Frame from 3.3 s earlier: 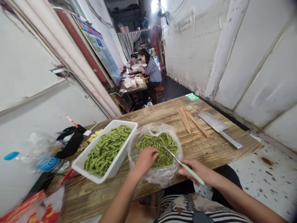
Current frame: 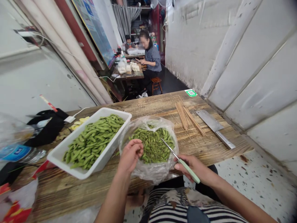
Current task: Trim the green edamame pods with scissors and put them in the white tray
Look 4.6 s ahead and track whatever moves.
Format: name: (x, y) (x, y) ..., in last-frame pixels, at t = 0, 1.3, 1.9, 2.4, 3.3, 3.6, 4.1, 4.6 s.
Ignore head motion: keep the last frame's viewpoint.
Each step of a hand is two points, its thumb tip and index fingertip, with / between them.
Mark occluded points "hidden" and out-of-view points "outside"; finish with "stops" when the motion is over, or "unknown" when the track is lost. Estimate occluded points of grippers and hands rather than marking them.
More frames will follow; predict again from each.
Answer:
left hand: (142, 146)/(142, 143) (156, 143)/(157, 148) (160, 150)/(161, 152) (156, 147)/(155, 146) (159, 149)/(159, 149) (161, 151)/(160, 152) (146, 140)/(146, 140) (153, 141)/(151, 143)
right hand: (174, 166)/(175, 166) (173, 170)/(171, 167) (176, 173)/(174, 165) (173, 170)/(172, 168) (172, 169)/(170, 165) (171, 168)/(173, 170) (175, 168)/(177, 168) (174, 165)/(174, 165)

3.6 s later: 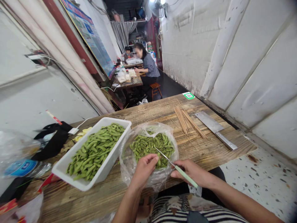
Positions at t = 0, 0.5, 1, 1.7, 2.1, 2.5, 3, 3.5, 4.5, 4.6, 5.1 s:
small handful of green edamame pods: (157, 158) hidden hidden (150, 152) (152, 152) (153, 152) (150, 149) (154, 156) hidden hidden (158, 157)
left hand: (160, 157)/(160, 159) (146, 147)/(146, 147) (154, 147)/(152, 150) (157, 153)/(157, 153) (159, 155)/(157, 154) (161, 154)/(157, 156) (156, 149)/(157, 151) (161, 155)/(160, 158) (155, 151)/(154, 151) (158, 152)/(156, 153) (158, 150)/(161, 155)
right hand: (171, 175)/(174, 176) (175, 174)/(178, 174) (174, 171)/(175, 171) (173, 172)/(173, 171) (174, 174)/(175, 175) (174, 176)/(175, 175) (172, 171)/(171, 170) (174, 178)/(174, 175) (175, 173)/(177, 173) (175, 175)/(177, 174) (174, 177)/(174, 173)

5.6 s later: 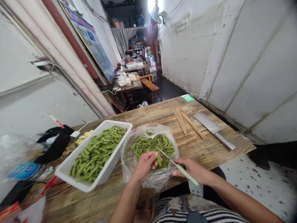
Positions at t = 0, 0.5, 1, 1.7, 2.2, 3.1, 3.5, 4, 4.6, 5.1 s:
small handful of green edamame pods: (159, 159) (155, 150) (157, 152) (156, 151) (154, 154) (158, 154) (157, 154) (157, 154) hidden hidden
left hand: (159, 152)/(162, 159) (156, 151)/(154, 150) (158, 152)/(154, 155) (161, 152)/(161, 151) (160, 153)/(162, 153) (165, 154)/(163, 155) (161, 150)/(158, 154) (160, 151)/(157, 158) (112, 138)/(111, 134) (152, 151)/(153, 151)
right hand: (172, 174)/(173, 174) (175, 173)/(175, 175) (172, 172)/(176, 175) (177, 173)/(177, 172) (177, 172)/(177, 171) (176, 174)/(179, 176) (175, 172)/(175, 173) (172, 171)/(176, 175) (174, 174)/(174, 174) (175, 173)/(177, 173)

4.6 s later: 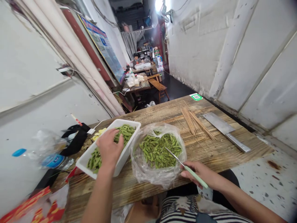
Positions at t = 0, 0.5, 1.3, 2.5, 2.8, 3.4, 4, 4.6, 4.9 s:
small handful of green edamame pods: hidden hidden (161, 149) (166, 149) (153, 150) (151, 155) (156, 153) (162, 155) (163, 156)
left hand: (123, 135)/(122, 131) (160, 150)/(160, 149) (167, 150)/(164, 150) (167, 149)/(163, 153) (153, 148)/(150, 148) (154, 156)/(154, 155) (159, 152)/(159, 149) (168, 155)/(164, 155) (169, 156)/(166, 156)
right hand: (181, 172)/(181, 173) (182, 172)/(184, 172) (181, 173)/(184, 175) (180, 170)/(181, 172) (180, 170)/(182, 172) (181, 174)/(181, 173) (180, 174)/(180, 171) (181, 176)/(181, 174) (180, 179)/(180, 174)

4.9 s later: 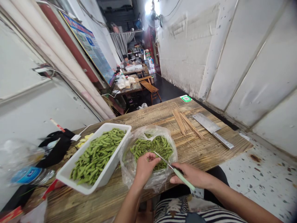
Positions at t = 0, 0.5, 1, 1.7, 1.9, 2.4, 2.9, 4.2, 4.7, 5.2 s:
small handful of green edamame pods: (155, 159) (156, 159) (151, 156) (151, 158) (105, 153) hidden hidden hidden hidden hidden
small handful of green edamame pods: hidden hidden hidden hidden hidden hidden hidden (152, 152) (154, 154) (156, 157)
left hand: (160, 158)/(157, 159) (161, 159)/(157, 161) (155, 153)/(153, 154) (155, 154)/(152, 159) (111, 148)/(109, 150) (79, 151)/(81, 149) unknown
right hand: (171, 181)/(171, 176) (169, 177)/(171, 179) (170, 176)/(169, 175) (166, 177)/(170, 179) (169, 175)/(171, 176) (169, 177)/(172, 178) (171, 180)/(174, 180) (169, 172)/(169, 173) (168, 172)/(168, 173) (169, 174)/(169, 177)

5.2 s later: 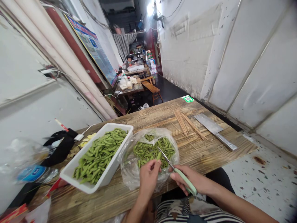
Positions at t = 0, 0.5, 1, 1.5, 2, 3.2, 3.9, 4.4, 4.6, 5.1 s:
small handful of green edamame pods: (158, 157) (154, 154) (151, 156) (156, 162) hidden (153, 162) (155, 157) (159, 160) (155, 161) hidden
left hand: (161, 160)/(161, 169) (156, 158)/(155, 153) (151, 154)/(152, 152) (158, 159)/(160, 165) unknown
right hand: (171, 175)/(171, 178) (171, 175)/(173, 176) (171, 180)/(172, 178) (172, 182)/(172, 178) (173, 177)/(174, 174) (172, 183)/(174, 180) (172, 176)/(172, 177) (171, 174)/(172, 177) (170, 175)/(173, 178) (171, 178)/(173, 180)

